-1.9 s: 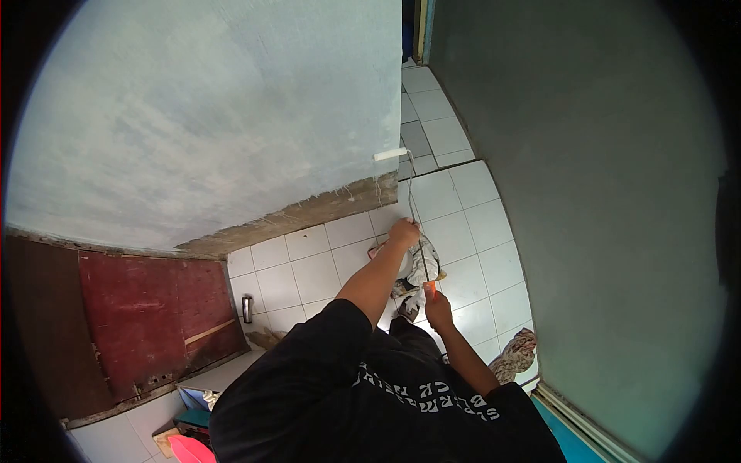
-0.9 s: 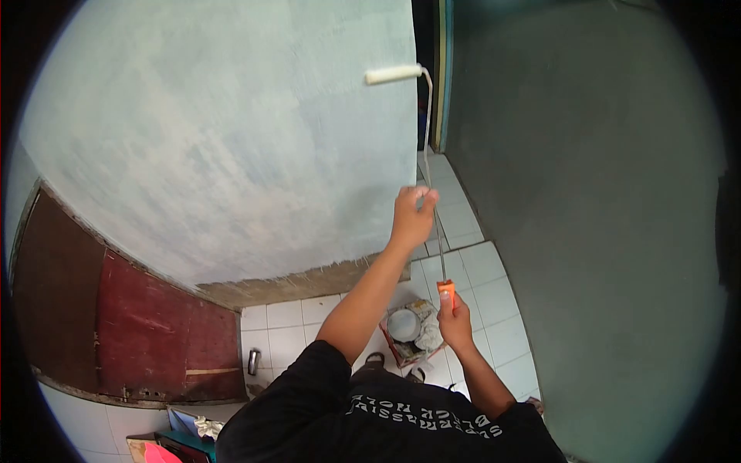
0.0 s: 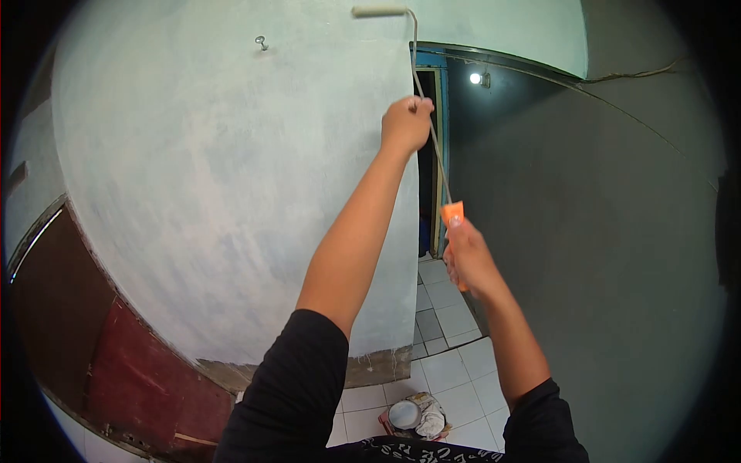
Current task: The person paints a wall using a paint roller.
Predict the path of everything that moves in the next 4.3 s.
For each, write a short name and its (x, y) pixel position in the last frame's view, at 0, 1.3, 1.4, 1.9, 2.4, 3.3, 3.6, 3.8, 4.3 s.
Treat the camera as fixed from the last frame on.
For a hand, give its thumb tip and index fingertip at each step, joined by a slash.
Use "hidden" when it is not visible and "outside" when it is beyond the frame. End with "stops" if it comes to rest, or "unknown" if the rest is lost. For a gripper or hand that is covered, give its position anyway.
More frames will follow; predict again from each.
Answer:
paint roller with long metal rod and orange handle: (434, 137) (270, 238) (251, 216) (281, 269) (274, 280) (323, 362) (305, 342) (279, 310) (316, 365)
left hand: (428, 101)/(428, 112) (264, 222)/(277, 218) (246, 191)/(258, 183) (278, 273)/(283, 266) (269, 276)/(275, 276) (324, 368)/(328, 376) (301, 339)/(308, 345) (272, 298)/(281, 307) (321, 369)/(322, 377)
right hand: (455, 216)/(449, 237) (303, 352)/(297, 346) (279, 326)/(274, 324) (291, 367)/(291, 367) (287, 376)/(286, 378) (339, 437)/(338, 447) (319, 418)/(321, 428) (291, 392)/(290, 396) (323, 434)/(325, 443)

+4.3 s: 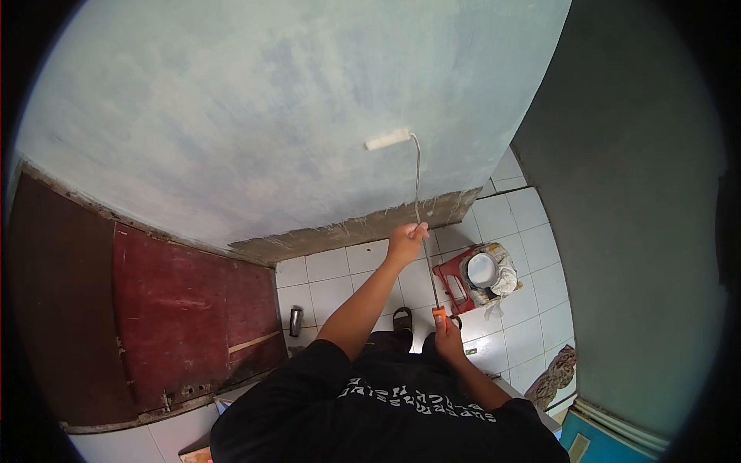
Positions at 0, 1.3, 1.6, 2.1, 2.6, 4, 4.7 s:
paint roller with long metal rod and orange handle: (418, 222) (425, 229) (422, 243) (421, 233) (420, 243) (419, 215) outside
left hand: (427, 227)/(426, 237) (431, 230)/(428, 240) (425, 241)/(424, 250) (423, 236)/(428, 241) (421, 241)/(422, 249) (424, 214)/(426, 225) outside
right hand: (439, 316)/(436, 326) (445, 316)/(443, 327) (435, 314)/(432, 330) (440, 320)/(437, 332) (435, 314)/(433, 329) (438, 313)/(434, 327) (460, 138)/(434, 185)

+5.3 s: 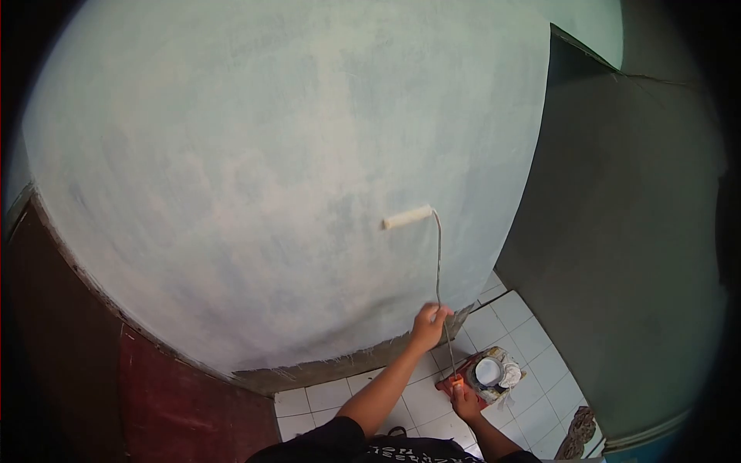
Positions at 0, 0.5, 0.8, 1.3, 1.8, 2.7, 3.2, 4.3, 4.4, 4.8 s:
paint roller with long metal rod and orange handle: (440, 303) (461, 172) (436, 291) (449, 220) (438, 301) (456, 141) (421, 320) (410, 330) (414, 346) (411, 318)
left hand: (445, 310)/(448, 314) (464, 141)/(463, 135) (444, 295)/(444, 286) (455, 200)/(458, 195) (443, 302)/(438, 288) (446, 92)/(442, 82) (428, 327)/(424, 317) (416, 335)/(410, 328) (420, 349)/(414, 343) (418, 317)/(415, 316)
right hand: (457, 386)/(449, 387) (478, 308)/(464, 297) (454, 385)/(446, 382) (470, 353)/(455, 362) (458, 393)/(450, 391) (487, 275)/(468, 295) (444, 400)/(441, 406) (438, 413)/(436, 419) (442, 422)/(441, 430) (438, 408)/(438, 410)

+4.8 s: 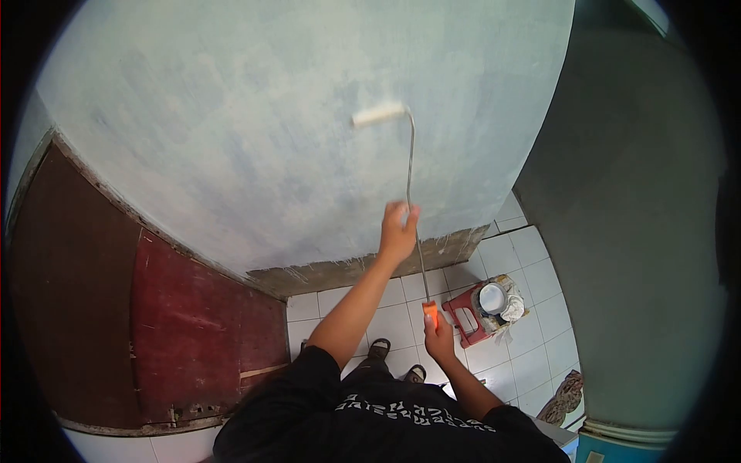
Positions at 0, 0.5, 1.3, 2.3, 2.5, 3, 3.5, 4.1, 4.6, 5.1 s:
paint roller with long metal rod and orange handle: (411, 211) (403, 157) (403, 274) (382, 150) (386, 167) (404, 265) (394, 278) (400, 251) (408, 257) (404, 277)
left hand: (417, 209)/(415, 209) (403, 149)/(402, 143) (407, 275)/(407, 282) (377, 120)/(390, 137) (387, 149)/(390, 158) (408, 261)/(404, 266) (398, 277)/(402, 279) (401, 245)/(406, 259) (409, 253)/(411, 267) (407, 274)/(409, 282)
right hand: (427, 315)/(427, 318) (413, 271)/(410, 267) (412, 346)/(414, 351) (405, 282)/(404, 280) (407, 284)/(406, 283) (417, 345)/(416, 350) (412, 342)/(415, 355) (420, 344)/(421, 353) (423, 342)/(426, 352) (420, 349)/(421, 361)

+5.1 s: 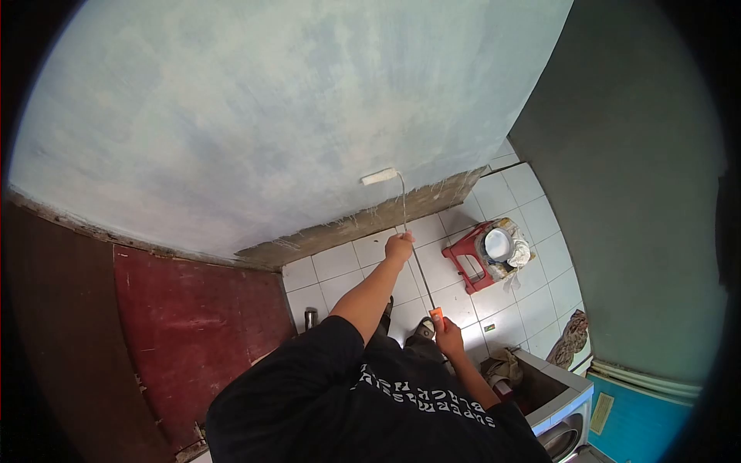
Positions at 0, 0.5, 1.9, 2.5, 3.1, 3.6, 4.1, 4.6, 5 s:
paint roller with long metal rod and orange handle: (408, 236) (407, 236) (409, 226) (408, 227) (389, 74) outside (398, 205) (401, 236) (400, 230)
left hand: (410, 231)/(413, 241) (410, 235)/(414, 241) (414, 221)/(414, 230) (410, 221)/(413, 235) (378, 27)/(391, 59) outside (403, 199)/(405, 215) (405, 229)/(407, 242) (401, 224)/(404, 238)
right hand: (436, 316)/(439, 326) (434, 310)/(437, 322) (433, 310)/(434, 321) (436, 311)/(437, 322) (434, 246)/(425, 255) (420, 172)/(408, 174) (427, 301)/(427, 297) (424, 315)/(427, 318) (427, 315)/(429, 319)

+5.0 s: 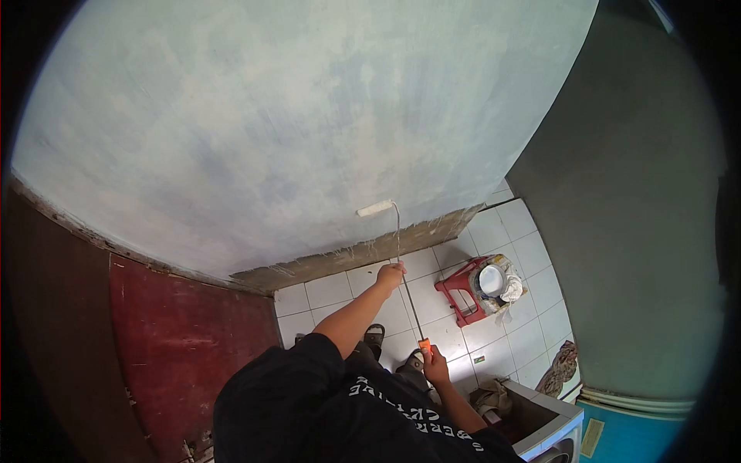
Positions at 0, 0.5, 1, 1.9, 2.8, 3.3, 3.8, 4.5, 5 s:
paint roller with long metal rod and orange handle: (401, 266) (386, 195) outside (391, 268) (391, 230) (388, 85) (400, 237) (383, 83) (385, 133)
left hand: (402, 260)/(404, 274) (386, 184)/(390, 202) outside (394, 263)/(395, 275) (392, 220)/(392, 235) (385, 27)/(394, 47) (405, 231)/(407, 238) (377, 25)/(387, 51) (387, 115)/(394, 126)
right hand: (424, 349)/(425, 352) (417, 317)/(415, 315) (394, 200)/(388, 208) (411, 351)/(416, 354) (410, 336)/(408, 333) (410, 271)/(401, 251) (422, 335)/(424, 331) (412, 254)/(408, 254) (413, 273)/(407, 265)

